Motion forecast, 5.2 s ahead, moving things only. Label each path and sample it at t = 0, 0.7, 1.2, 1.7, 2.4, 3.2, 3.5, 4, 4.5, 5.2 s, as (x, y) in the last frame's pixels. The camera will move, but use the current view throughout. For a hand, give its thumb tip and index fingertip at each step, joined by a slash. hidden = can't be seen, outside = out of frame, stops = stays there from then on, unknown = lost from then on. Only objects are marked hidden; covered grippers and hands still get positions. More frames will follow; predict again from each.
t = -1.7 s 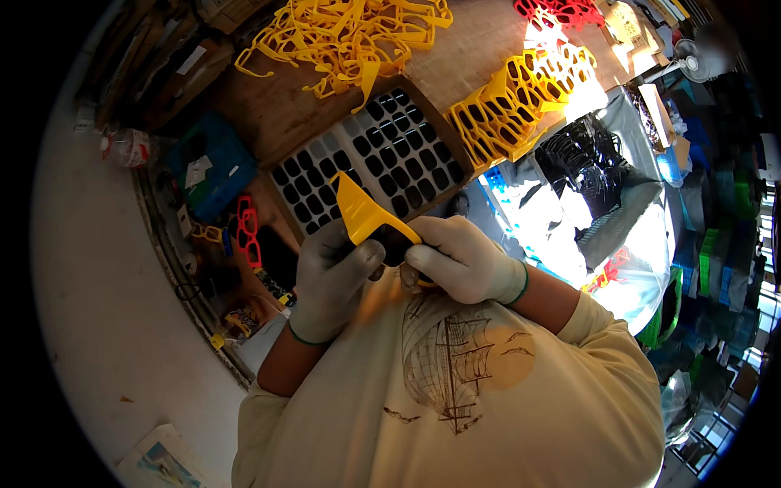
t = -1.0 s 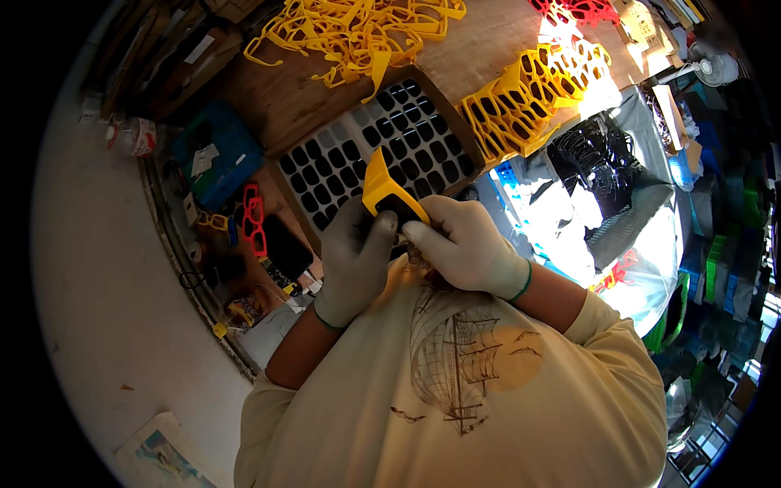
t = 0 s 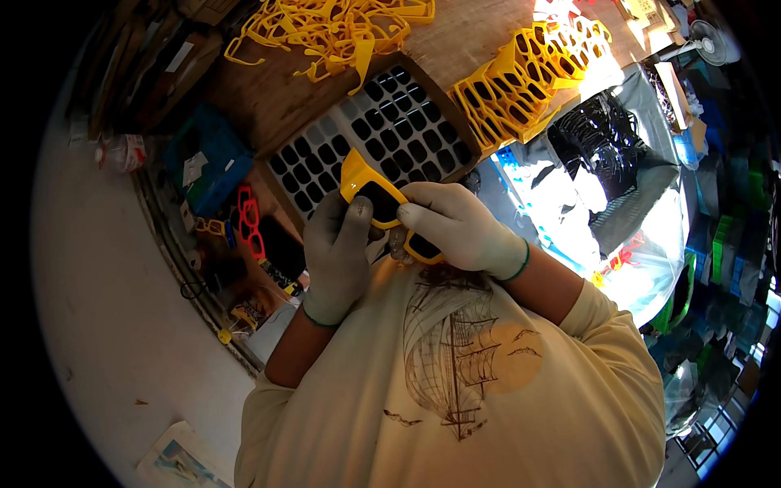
yellow sunglasses with dark lenses: (390, 213) (425, 166) (525, 74) (584, 36) (559, 41) (579, 35) (563, 43) (552, 44) (557, 43) (565, 36)
stacked row of yellow sunglasses: (525, 83) (525, 83) (525, 83) (517, 94) (512, 96) (537, 95) (528, 97) (519, 94) (517, 90) (523, 83)
left hand: (360, 201)/(372, 192) (411, 174)/(410, 157) (481, 103)/(470, 94) (486, 115)/(462, 116) (488, 117)/(464, 110) (535, 44)/(525, 39) (534, 44)/(524, 39) (554, 93)/(532, 48) (465, 121)/(422, 114) (484, 131)/(454, 117)
right hand: (399, 214)/(395, 221) (433, 189)/(447, 190) (543, 92)/(540, 91) (591, 48)/(589, 49) (564, 70)/(557, 42) (576, 60)/(577, 31) (557, 55)/(564, 45) (553, 47)/(548, 50) (554, 48)/(547, 50) (561, 33)/(555, 42)

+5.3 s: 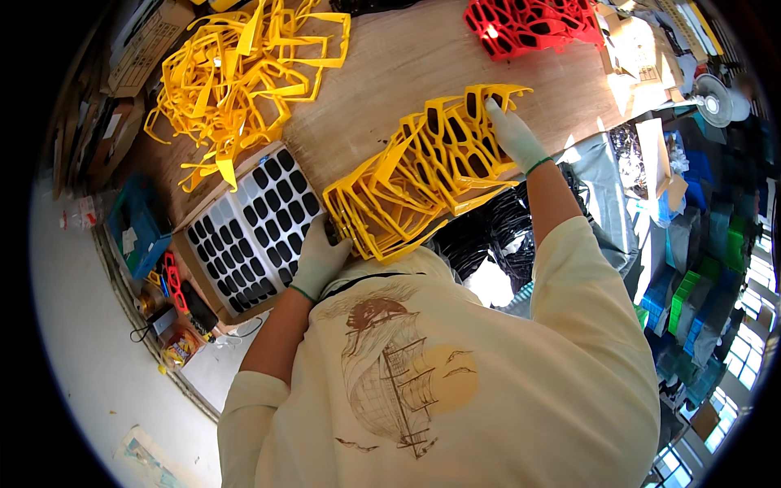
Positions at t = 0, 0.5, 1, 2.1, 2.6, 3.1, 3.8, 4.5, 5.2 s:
left hand: (347, 240)/(327, 215) (339, 250)/(323, 230) (281, 290)/(268, 279) (205, 315)/(197, 302) unknown
right hand: (488, 102)/(485, 109) (501, 118)/(504, 117) (501, 121)/(519, 106) (308, 287)/(316, 278) (296, 265)/(302, 250) (280, 183)/(277, 157) (285, 171)/(279, 154) (278, 177)/(273, 158) (269, 177)/(259, 167)

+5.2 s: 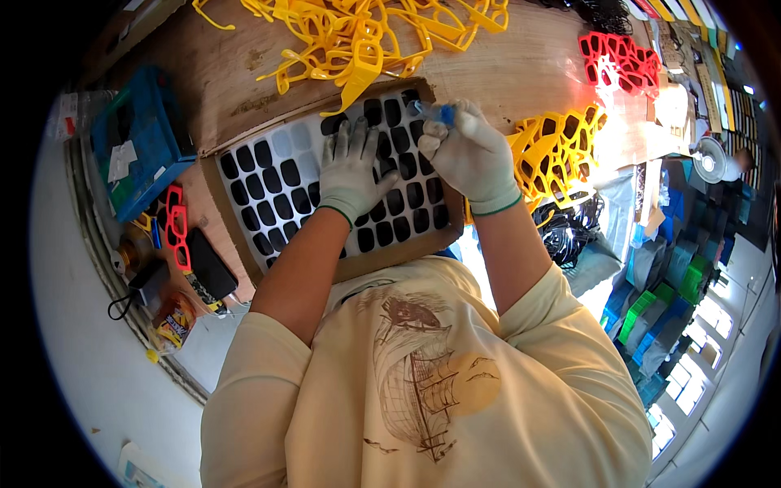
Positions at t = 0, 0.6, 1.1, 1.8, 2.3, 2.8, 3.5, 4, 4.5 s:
small bluish lens: (436, 112) (589, 255) hidden hidden hidden hidden hidden hidden hidden
yellow sunglasses frame: hidden hidden hidden (367, 59) (350, 47) (251, 242) (268, 305) (254, 336) (254, 319)
left hand: (391, 174)/(372, 127) (351, 214)/(333, 168) (313, 253)/(300, 212) (315, 231)/(300, 199) (337, 49)/(316, 54) (192, 227)/(180, 210) (277, 321)/(279, 289) (260, 353)/(265, 324) (265, 332)/(269, 306)
right hand: (467, 120)/(455, 103) (597, 265)/(606, 246) (578, 330)/(586, 323) (455, 261)/(455, 251) (360, 153)/(359, 139) (347, 132)/(346, 125) (380, 114)/(380, 99) (384, 105)/(383, 94) (363, 115)/(368, 101)

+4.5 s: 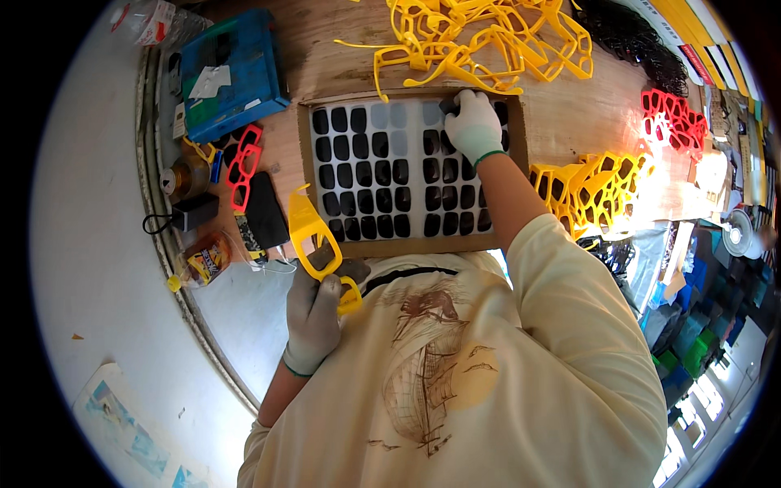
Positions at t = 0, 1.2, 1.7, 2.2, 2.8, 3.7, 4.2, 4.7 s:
yellow sunglasses frame: (326, 262) (355, 255) (311, 245) (294, 242) (267, 209) (356, 226) (355, 239) (331, 256)
dark sunglass lens: (451, 106) (426, 202) (339, 243) (320, 228) (278, 209) (388, 238) (396, 243) hidden
left hand: (329, 279)/(340, 256) (353, 259)/(364, 235) (333, 247)/(317, 217) (311, 235)/(301, 208) (263, 210)/(248, 176) (372, 234)/(356, 212) (379, 248)/(361, 228) (354, 263)/(340, 247)
right hand: (454, 115)/(460, 104) (444, 202)/(434, 187) (406, 266)/(401, 242) (418, 260)/(415, 242) (454, 239)/(451, 226) (436, 253)/(427, 235) (414, 248)/(412, 250) (402, 151)/(411, 169)

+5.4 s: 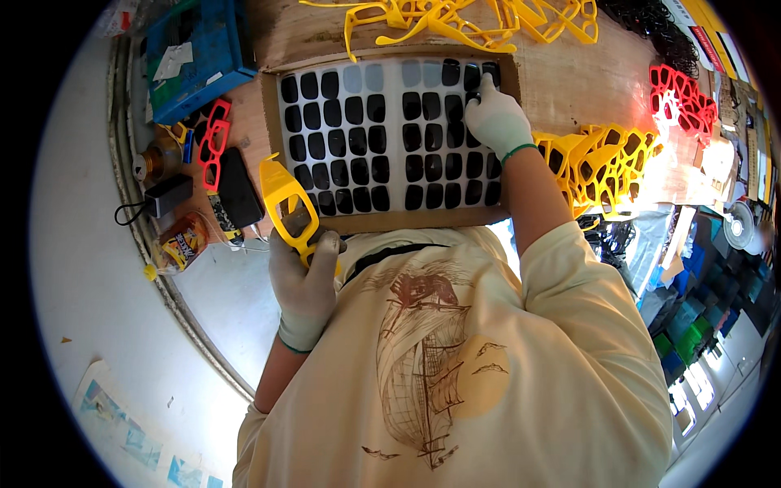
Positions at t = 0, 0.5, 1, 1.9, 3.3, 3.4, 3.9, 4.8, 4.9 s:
yellow sunglasses frame: (299, 232) (324, 233) (305, 236) (377, 294) (442, 290) (428, 291) (383, 311) (393, 281) (367, 294)
dark sunglass lens: (450, 72) (450, 71) (432, 125) (380, 324) (456, 330) (440, 333) (382, 346) (401, 315) (375, 328)
left hand: (327, 239)/(310, 215) (330, 258)/(324, 228) (299, 261)/(305, 240) (351, 313)/(367, 290) (419, 316)/(428, 275) (404, 320)/(413, 278) (360, 319)/(372, 304) (379, 299)/(385, 271) (364, 321)/(373, 295)
right hand: (478, 100)/(488, 78) (449, 83)/(460, 62) (435, 123)/(438, 117) (393, 317)/(380, 284) (464, 304)/(448, 289) (451, 304)/(432, 290) (407, 329)/(383, 312) (420, 304)/(395, 281) (401, 307)/(381, 291)

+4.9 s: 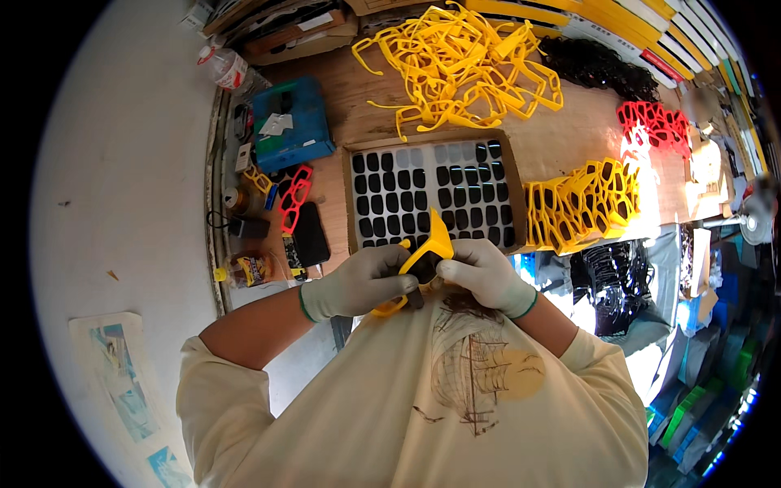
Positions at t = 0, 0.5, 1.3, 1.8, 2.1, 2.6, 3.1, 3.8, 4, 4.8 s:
yellow sunglasses frame: (419, 262) (410, 254) (390, 264) (385, 262) (380, 259) (371, 248) (377, 262) (404, 268) (416, 264) (431, 233)
dark sunglass lens: (425, 265) (420, 239) (393, 264) (387, 264) (384, 264) (379, 264) (383, 265) hidden hidden (436, 219)
left hand: (415, 281)/(421, 273) (409, 277)/(422, 248) (392, 282)/(396, 267) (379, 279)/(385, 267) (370, 264)/(377, 248) (374, 276)/(394, 265) (375, 281)/(384, 262) (415, 275)/(410, 246) (432, 263)/(431, 233) (435, 231)/(448, 221)
right hand: (443, 264)/(428, 263) (433, 235)/(421, 236) (400, 263)/(395, 262) (392, 262)/(387, 258) (388, 274)/(390, 268) (394, 284)/(386, 267) (391, 278)/(398, 270) (412, 258)/(416, 247) (435, 243)/(440, 232) (468, 205)/(468, 194)

